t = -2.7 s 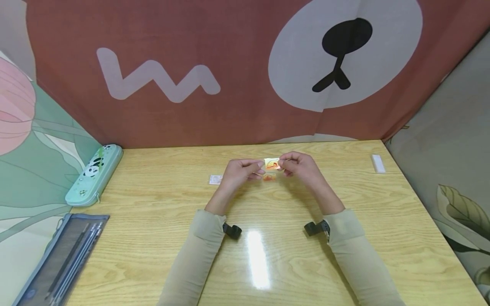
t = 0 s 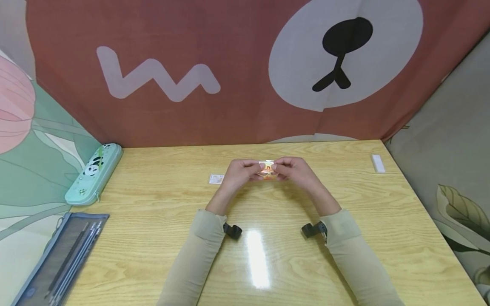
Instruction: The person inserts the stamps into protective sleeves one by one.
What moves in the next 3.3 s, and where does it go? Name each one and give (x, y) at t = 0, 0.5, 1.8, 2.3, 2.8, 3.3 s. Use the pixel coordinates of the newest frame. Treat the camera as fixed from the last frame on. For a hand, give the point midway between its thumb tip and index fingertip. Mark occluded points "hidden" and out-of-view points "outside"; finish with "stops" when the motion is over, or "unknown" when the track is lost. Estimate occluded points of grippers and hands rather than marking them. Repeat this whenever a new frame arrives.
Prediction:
yellow-orange stamp: (267, 167) (267, 168) (265, 167) (265, 167) (272, 163) (295, 164)
clear plastic stamp sleeve: (266, 167) (266, 168) (265, 167) (265, 167) (271, 163) (295, 164)
left hand: (267, 166) (268, 166) (267, 166) (267, 166) (262, 161) (242, 159)
right hand: (274, 166) (274, 167) (275, 164) (275, 163) (283, 159) (304, 160)

